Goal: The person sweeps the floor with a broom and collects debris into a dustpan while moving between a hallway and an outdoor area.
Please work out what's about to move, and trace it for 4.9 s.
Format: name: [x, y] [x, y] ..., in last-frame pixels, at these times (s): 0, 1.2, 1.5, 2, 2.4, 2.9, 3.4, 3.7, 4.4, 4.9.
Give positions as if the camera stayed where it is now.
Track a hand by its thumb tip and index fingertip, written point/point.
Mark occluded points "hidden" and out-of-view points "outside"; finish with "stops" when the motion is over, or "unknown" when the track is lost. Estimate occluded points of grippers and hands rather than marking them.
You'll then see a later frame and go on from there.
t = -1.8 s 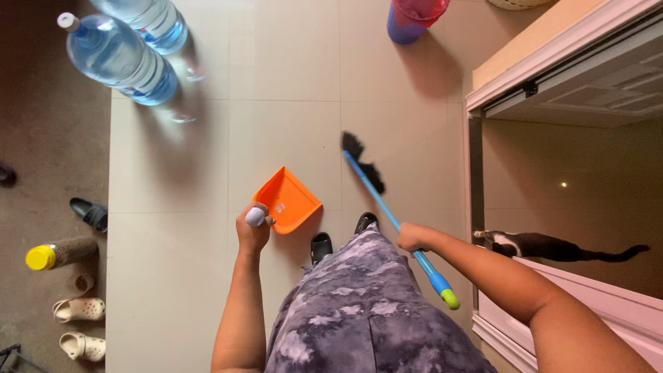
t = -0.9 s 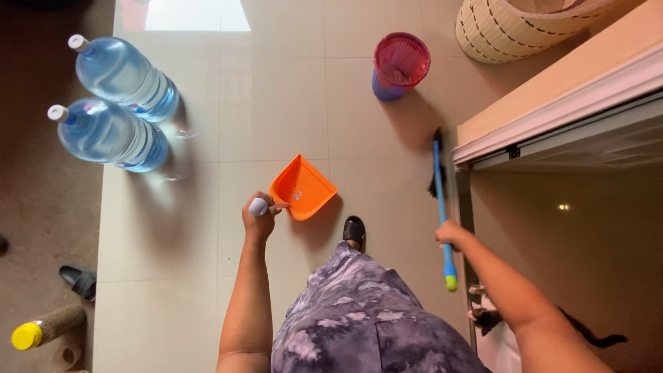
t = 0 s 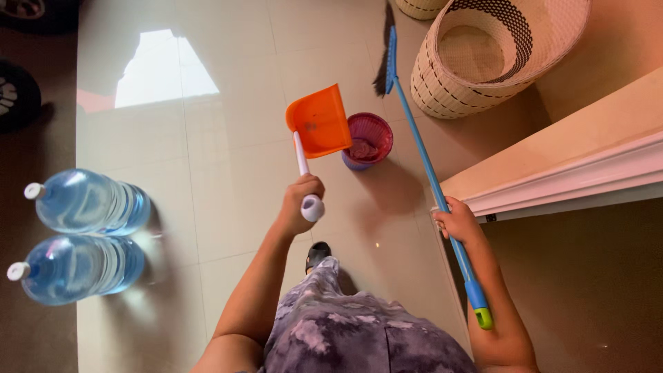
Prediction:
blue broom with black bristles: [428, 166] [459, 173] [456, 182] [473, 186] [490, 180] [487, 174] [486, 151] [446, 134] [477, 76] [432, 45]
orange long-handled dustpan: [316, 124] [360, 128] [364, 132] [384, 168] [400, 231] [408, 246] [416, 239] stops
left hand: [318, 201]/[315, 198] [409, 226]/[408, 222] [418, 202]/[419, 195] [472, 155]/[475, 135] [446, 195]/[459, 183] [466, 223]/[474, 216] [448, 182]/[465, 176] [417, 130]/[434, 120] [483, 138]/[468, 134] [433, 97]/[421, 96]
right hand: [435, 218]/[433, 206] [469, 206]/[466, 204] [467, 211]/[468, 214] [489, 206]/[479, 195] [496, 198]/[489, 190] [494, 187]/[488, 184] [483, 167]/[483, 171] [444, 153]/[445, 156] [558, 46]/[540, 55] [465, 27]/[462, 43]

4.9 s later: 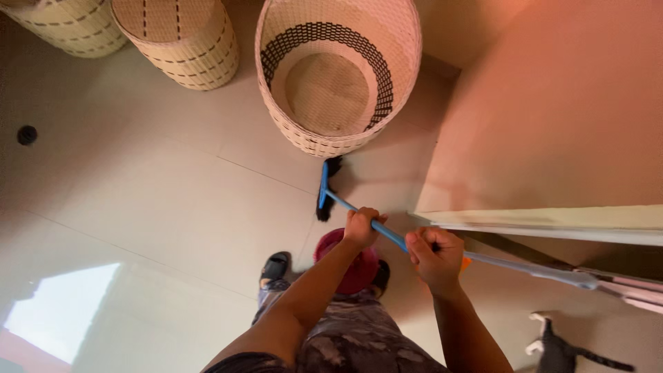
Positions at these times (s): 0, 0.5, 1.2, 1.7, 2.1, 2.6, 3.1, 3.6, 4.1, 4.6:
blue broom with black bristles: [350, 208] [231, 203] [403, 166] [440, 58] [439, 2] outside outside outside outside outside
left hand: [386, 219]/[375, 227] [286, 207]/[274, 213] [416, 202]/[417, 202] [450, 112]/[449, 106] [453, 42]/[449, 46] outside outside outside outside outside/[239, 8]
right hand: [411, 235]/[428, 256] [306, 207]/[297, 226] [447, 188]/[440, 191] [478, 62]/[468, 73] outside outside outside outside outside outside

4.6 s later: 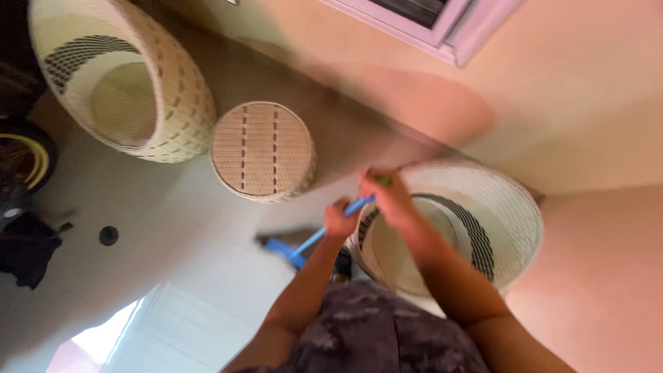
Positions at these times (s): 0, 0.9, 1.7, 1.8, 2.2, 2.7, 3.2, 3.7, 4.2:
blue broom with black bristles: [322, 232] [454, 111] [347, 106] [348, 124] [328, 204] [226, 256] [162, 210] [140, 194] [183, 130]
left hand: [358, 204]/[351, 209] [457, 143]/[454, 140] [369, 125]/[366, 123] [376, 144]/[371, 141] [366, 196]/[363, 192] [272, 230]/[266, 230] [211, 203]/[206, 200] [197, 173]/[197, 169] [235, 122]/[235, 121]
right hand: [361, 176]/[367, 189] [427, 104]/[437, 114] [356, 114]/[365, 121] [365, 130]/[371, 141] [361, 185]/[369, 200] [256, 228]/[266, 237] [153, 215]/[167, 215] [153, 146]/[160, 153] [188, 99]/[195, 111]

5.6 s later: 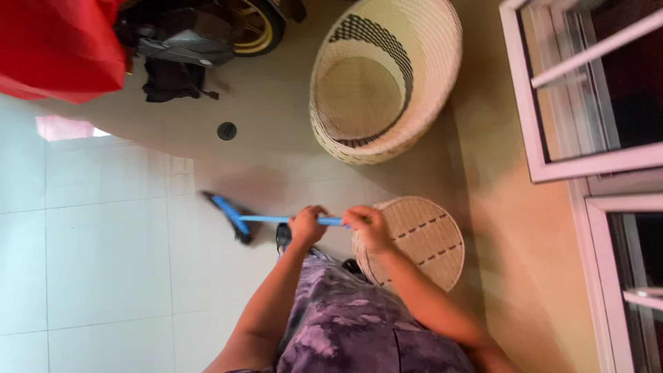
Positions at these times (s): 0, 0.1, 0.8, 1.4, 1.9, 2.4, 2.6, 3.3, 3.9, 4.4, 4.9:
blue broom with black bristles: [288, 220] [297, 195] [196, 179] [273, 64] [230, 47] outside outside [270, 17] [162, 128] [73, 215] [70, 146]
left hand: [333, 217]/[325, 215] [346, 194]/[338, 188] [241, 175]/[238, 174] [313, 89]/[312, 82] [266, 66]/[264, 69] [338, 16]/[340, 11] [357, 16]/[354, 15] [306, 36]/[302, 48] [210, 114]/[209, 117] [134, 173]/[130, 196] [125, 132]/[131, 142]
right hand: [348, 215]/[345, 220] [368, 193]/[365, 199] [222, 159]/[231, 170] [274, 76]/[279, 82] [247, 51]/[262, 53] outside outside [262, 9]/[277, 15] [137, 87]/[153, 93] [87, 165]/[93, 171] [30, 161]/[43, 157]

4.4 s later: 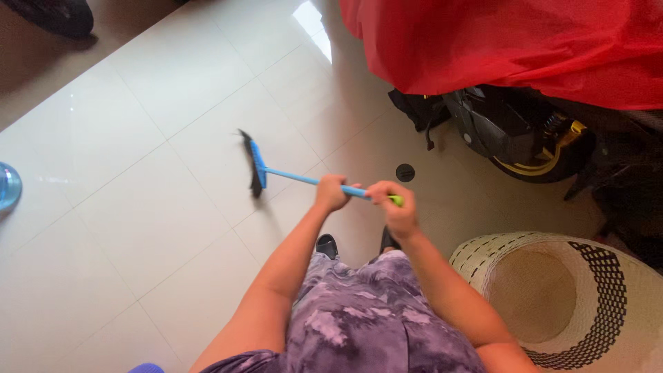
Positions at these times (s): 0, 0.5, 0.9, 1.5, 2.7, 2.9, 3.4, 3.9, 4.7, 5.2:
blue broom with black bristles: [311, 181] [369, 148] [280, 87] [338, 18] outside outside outside outside outside outside
left hand: [362, 186]/[340, 193] [394, 162]/[385, 165] [315, 104]/[309, 103] [362, 38]/[353, 42] outside outside outside outside outside outside
right hand: [375, 191]/[372, 197] [363, 166]/[372, 173] [321, 81]/[326, 91] [300, 4]/[308, 8] outside outside outside outside outside outside

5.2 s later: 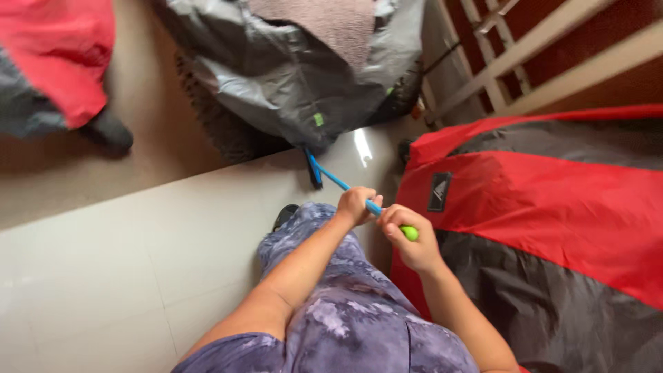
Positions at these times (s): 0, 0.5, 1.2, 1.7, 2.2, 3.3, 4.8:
blue broom with black bristles: [344, 186] [225, 355] [188, 361] outside outside outside outside
left hand: [381, 198]/[368, 204] [260, 300]/[259, 315] [237, 320]/[229, 328] outside [127, 335]/[122, 334] outside outside
right hand: [386, 228]/[392, 237] [257, 324]/[266, 322] outside outside outside outside outside

